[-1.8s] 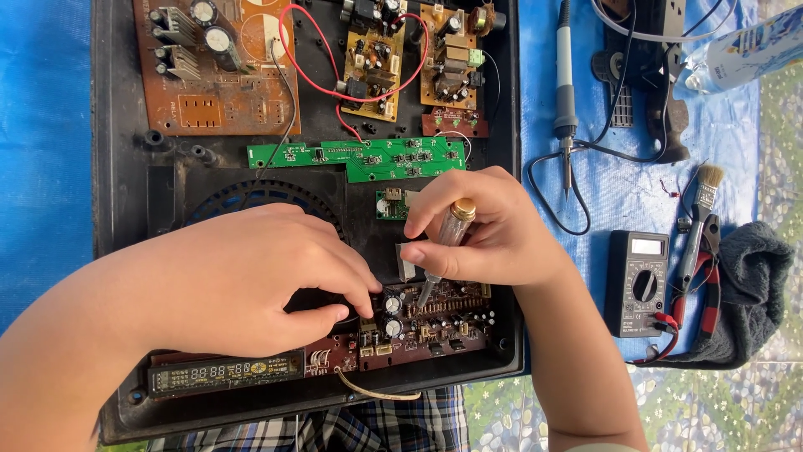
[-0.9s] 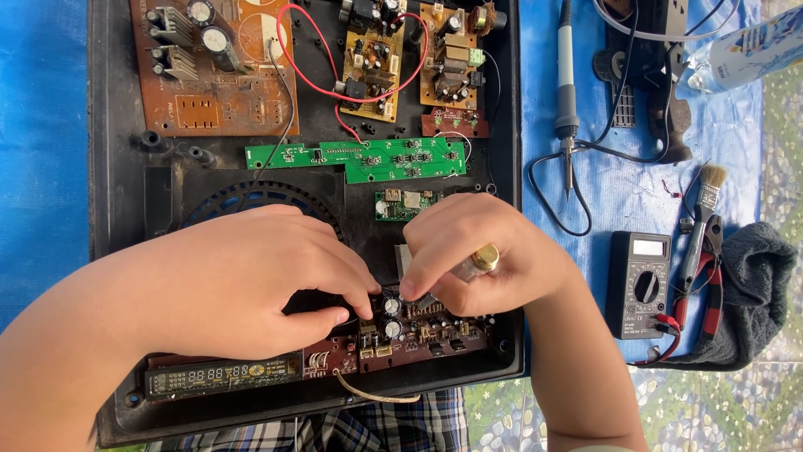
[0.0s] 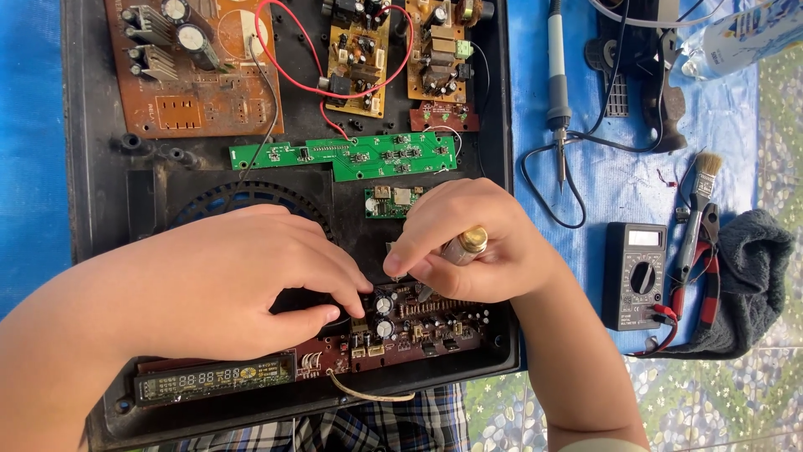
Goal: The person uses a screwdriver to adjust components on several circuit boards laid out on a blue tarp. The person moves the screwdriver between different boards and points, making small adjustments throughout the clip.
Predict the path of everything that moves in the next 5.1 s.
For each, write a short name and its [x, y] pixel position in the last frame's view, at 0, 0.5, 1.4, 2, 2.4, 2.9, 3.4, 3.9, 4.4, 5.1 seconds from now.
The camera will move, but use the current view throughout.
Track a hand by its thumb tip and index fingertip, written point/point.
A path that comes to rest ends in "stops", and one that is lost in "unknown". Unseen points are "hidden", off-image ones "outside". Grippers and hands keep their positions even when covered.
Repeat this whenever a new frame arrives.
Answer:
clear screwdriver with brass cap: [458, 254] [454, 260] [452, 274] [449, 266] [452, 265] [447, 274] [451, 280] [455, 275] [453, 275] [446, 287]
right hand: [406, 265]/[398, 269] [405, 274]/[392, 276] [396, 283]/[385, 299] [398, 264]/[385, 284] [410, 259]/[397, 283] [411, 271]/[402, 296] [414, 278]/[414, 301] [414, 270]/[420, 296] [415, 276]/[423, 297] [420, 285]/[420, 305]

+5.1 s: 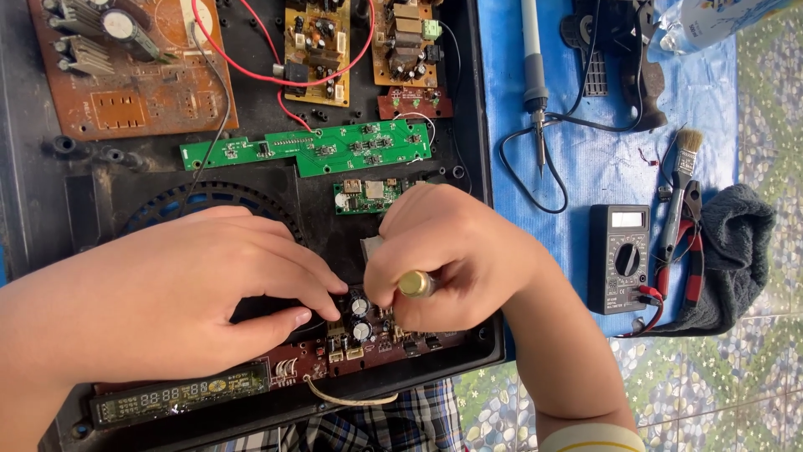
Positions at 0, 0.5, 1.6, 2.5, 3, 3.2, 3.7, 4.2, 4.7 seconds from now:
clear screwdriver with brass cap: [417, 285] [493, 249] [484, 239] [491, 240] [492, 242] [495, 244] [496, 247] stops
left hand: [302, 319]/[333, 330] [304, 313]/[336, 321] [285, 321]/[323, 337] stops
right hand: [390, 284]/[390, 306] [452, 229]/[449, 226] [459, 204]/[453, 210] [466, 212]/[463, 222] [464, 212]/[470, 231] [469, 213]/[472, 230] [471, 220]/[470, 235] stops

